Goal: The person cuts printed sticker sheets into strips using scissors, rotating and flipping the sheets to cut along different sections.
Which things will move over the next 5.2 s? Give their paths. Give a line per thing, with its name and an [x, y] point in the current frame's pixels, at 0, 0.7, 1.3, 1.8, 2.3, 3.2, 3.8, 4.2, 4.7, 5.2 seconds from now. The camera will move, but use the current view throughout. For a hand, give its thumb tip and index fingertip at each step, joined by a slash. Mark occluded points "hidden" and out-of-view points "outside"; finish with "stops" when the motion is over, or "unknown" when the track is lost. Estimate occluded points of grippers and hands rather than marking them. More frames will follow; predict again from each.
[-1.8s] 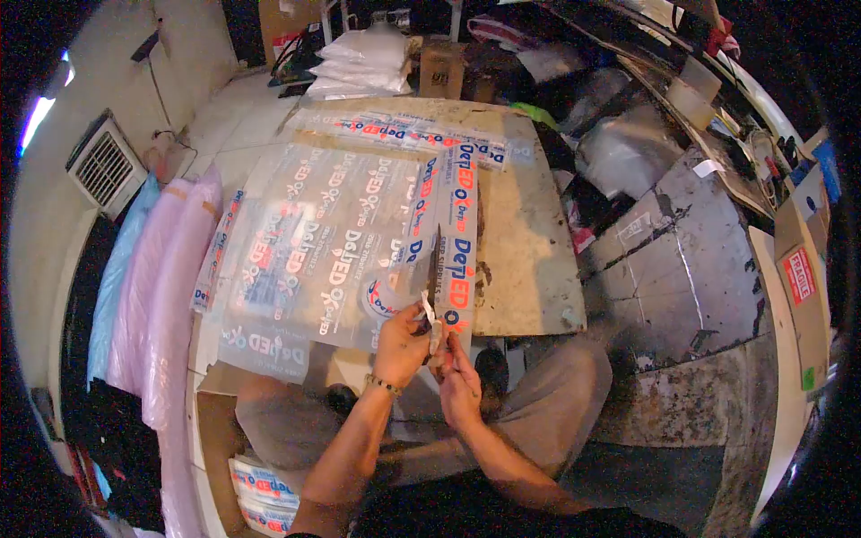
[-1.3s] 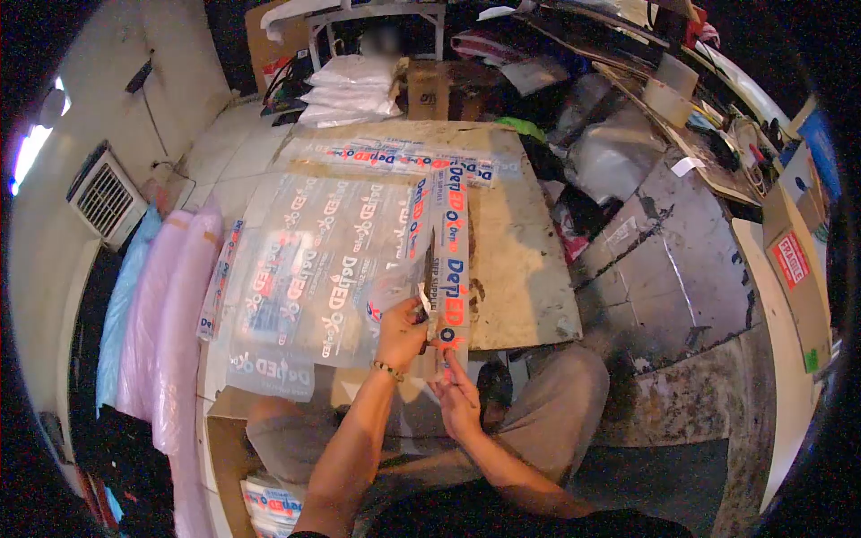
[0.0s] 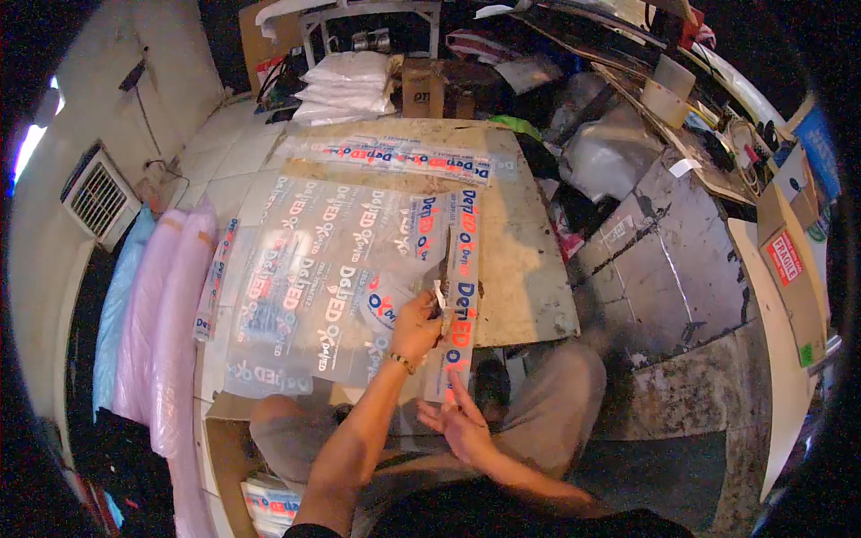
large black scissors: [441, 280] [435, 284] [444, 281] [444, 283] [445, 282] [442, 272] [442, 263] [441, 260] [440, 256] [443, 247]
large translucent printed sticker sheet: [350, 282] [351, 279] [360, 270] [368, 260] [373, 257] [374, 253] [373, 250] stops
left hand: [451, 313]/[448, 298] [438, 320]/[431, 297] [448, 317]/[432, 290] [451, 318]/[438, 288] [455, 316]/[441, 285] [450, 305]/[437, 276] [451, 295]/[437, 265] [448, 294]/[436, 262] [447, 291]/[436, 261] [451, 286]/[438, 254]
right hand: [445, 406]/[446, 375] [451, 191]/[456, 169] [460, 182]/[456, 169] [462, 180]/[458, 168] [461, 178]/[456, 168] [464, 170]/[458, 160] [465, 168]/[459, 158] stops

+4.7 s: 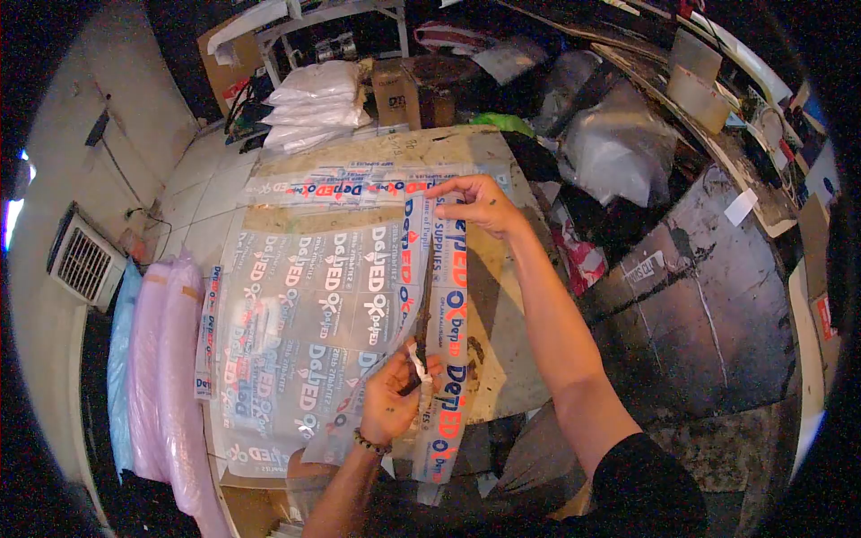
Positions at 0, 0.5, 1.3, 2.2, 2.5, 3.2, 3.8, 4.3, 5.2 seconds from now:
large black scissors: [420, 336] [421, 327] [422, 319] [423, 313] [422, 306] [423, 300] [424, 295] [441, 306] [458, 336]
printed sticker strip: hidden hidden hidden hidden hidden hidden [396, 271] [420, 278] [273, 142]
left hand: [431, 381]/[415, 341] [435, 377]/[417, 335] [438, 367]/[419, 327] [441, 357]/[422, 317] [440, 352]/[419, 312] [437, 348]/[419, 307] [438, 343]/[419, 299] [441, 369]/[428, 319] [448, 394]/[438, 348]
right hand: [438, 214]/[427, 196] [436, 214]/[424, 195] [436, 214]/[423, 195] [437, 217]/[421, 190] [437, 222]/[417, 193] [438, 226]/[417, 195] [438, 232]/[414, 201] [460, 230]/[439, 199] [332, 82]/[334, 65]

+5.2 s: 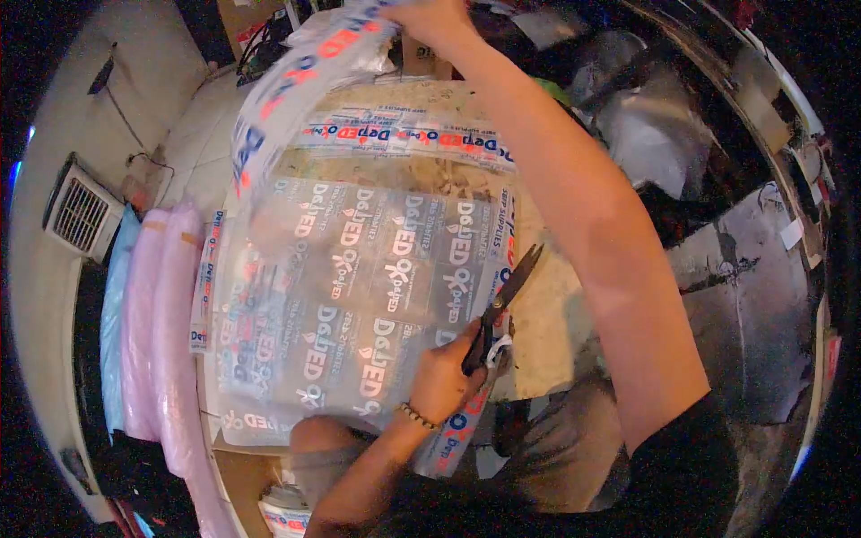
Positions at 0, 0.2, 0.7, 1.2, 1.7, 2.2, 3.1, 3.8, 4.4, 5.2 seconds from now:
large black scissors: [496, 308] [501, 307] [498, 307] [483, 302] [409, 301] [390, 340] [409, 352] [350, 339] [364, 309] [357, 312]
large translucent printed sticker sheet: [357, 303] [357, 303] [357, 303] [357, 303] [362, 294] [389, 269] [385, 269] [352, 268] [352, 282] [349, 282]
printed sticker strip: [299, 74] [352, 99] [415, 136] [401, 136] stops
left hand: [479, 371]/[474, 320] [481, 373]/[478, 320] [481, 369]/[477, 321] [475, 358]/[465, 317] [417, 361]/[403, 318] [393, 398]/[374, 351] [410, 399]/[389, 356] [382, 370]/[355, 341] [384, 357]/[364, 325] [375, 360]/[350, 326]
right hand: [384, 10]/outside [463, 65]/[473, 51] [525, 140]/[534, 128] [462, 453]/[511, 384] [501, 404]/[510, 371] [647, 301]/[650, 270] [592, 335]/[630, 291] [427, 406]/[413, 388] [437, 454]/[454, 408] [468, 394]/[474, 363]

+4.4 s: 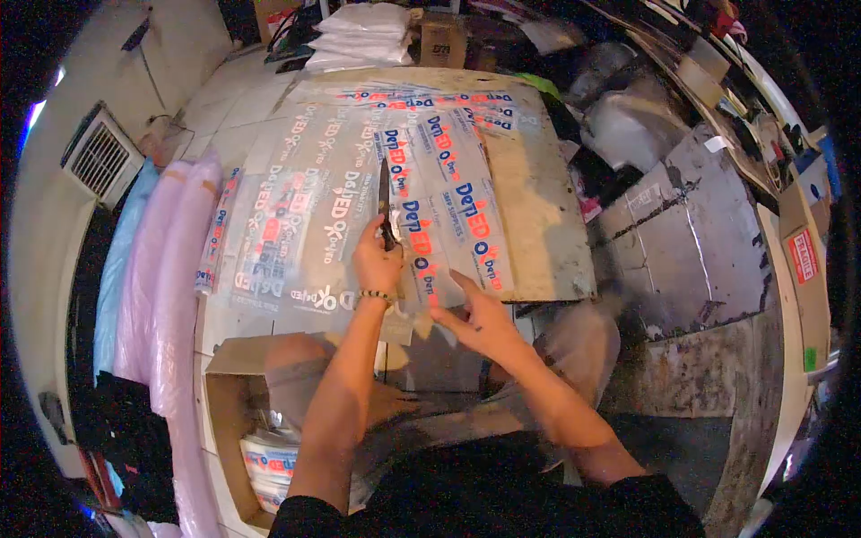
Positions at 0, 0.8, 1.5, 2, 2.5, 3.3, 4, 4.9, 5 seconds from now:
large black scissors: [385, 204] [382, 200] [426, 346] [430, 326] [429, 326] [427, 271] [426, 188] [426, 137] [430, 130]
left hand: [396, 247]/[383, 219] [389, 242]/[373, 213] [437, 394]/[429, 374] [443, 369]/[433, 347] [445, 371]/[432, 345] [442, 310]/[435, 294] [435, 208]/[436, 201] [432, 151]/[434, 155] [433, 143]/[437, 146]
right hand: [437, 314]/[453, 279] [465, 276]/[470, 254] [435, 272]/[451, 246] [436, 274]/[451, 248] [433, 276]/[445, 249] [440, 285]/[449, 252] stops

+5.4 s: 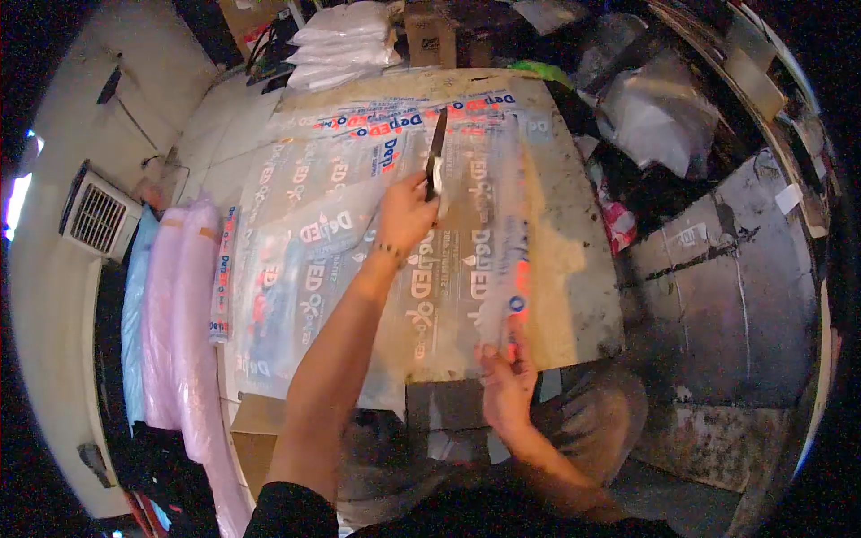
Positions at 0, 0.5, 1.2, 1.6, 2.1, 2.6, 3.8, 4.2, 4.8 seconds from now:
large black scissors: [436, 156] [399, 271] [402, 270] [402, 273] [407, 270] [411, 273] [416, 288] [412, 298] [398, 324]
large translucent printed sticker sheet: [383, 256] [371, 261] [381, 255] [381, 255] [381, 255] [381, 255] [392, 256] [395, 256] [396, 288]
printed sticker strip: [352, 215] [352, 215] [273, 171] [331, 116] [369, 121] stops
left hand: [442, 197]/[440, 180] [390, 320]/[385, 278] [390, 324]/[383, 278] [389, 328]/[382, 278] [392, 329]/[385, 277] [391, 335]/[385, 281] [396, 341]/[393, 295] [391, 349]/[391, 304] [383, 367]/[380, 322]
right hand: [487, 352]/[508, 320] [527, 305]/[557, 253] [281, 103]/[281, 101] [380, 76]/[369, 71] [449, 112]/[447, 100] [442, 122]/[441, 117] [551, 271]/[566, 229] [555, 300]/[561, 263] [597, 312]/[606, 273]

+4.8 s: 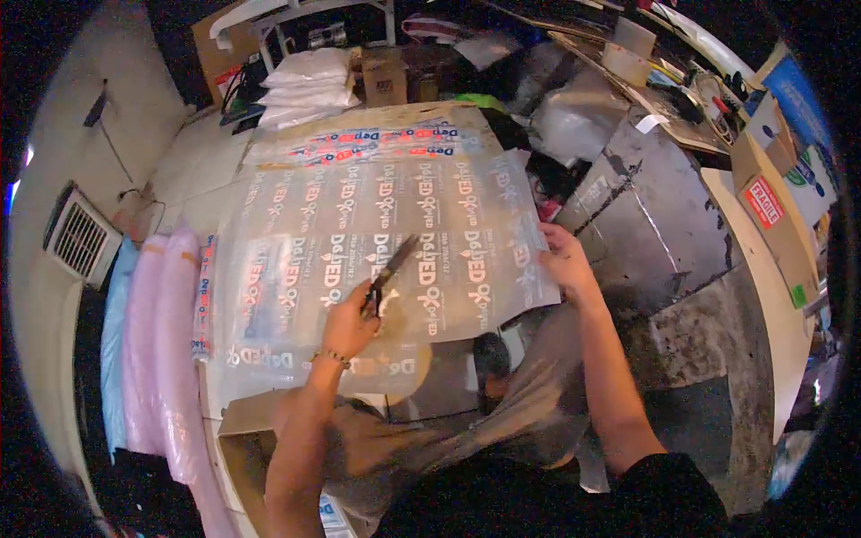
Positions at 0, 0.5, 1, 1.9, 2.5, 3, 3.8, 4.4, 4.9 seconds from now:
large black scissors: [383, 278] [326, 268] [337, 258] [351, 219] [554, 65] [472, 147] [348, 242] [343, 229] [320, 247]
large translucent printed sticker sheet: [377, 262] [321, 267] [309, 269] [296, 275] [319, 260] [354, 289] [367, 253] [386, 257] [399, 267]
left hand: [373, 317]/[369, 279] [347, 286]/[328, 273] [353, 293]/[332, 268] [362, 265]/[346, 232] [556, 103]/[537, 58] [478, 181]/[462, 148] [361, 281]/[339, 254] [355, 269]/[334, 245] [322, 288]/[310, 260]
right hand: [535, 256]/[536, 227] [384, 300]/[382, 280] [381, 323]/[380, 311] [449, 294]/[429, 289] [619, 198]/[625, 173] [584, 250]/[593, 226] [631, 224]/[623, 200] [550, 279]/[565, 281] [551, 304]/[563, 294]

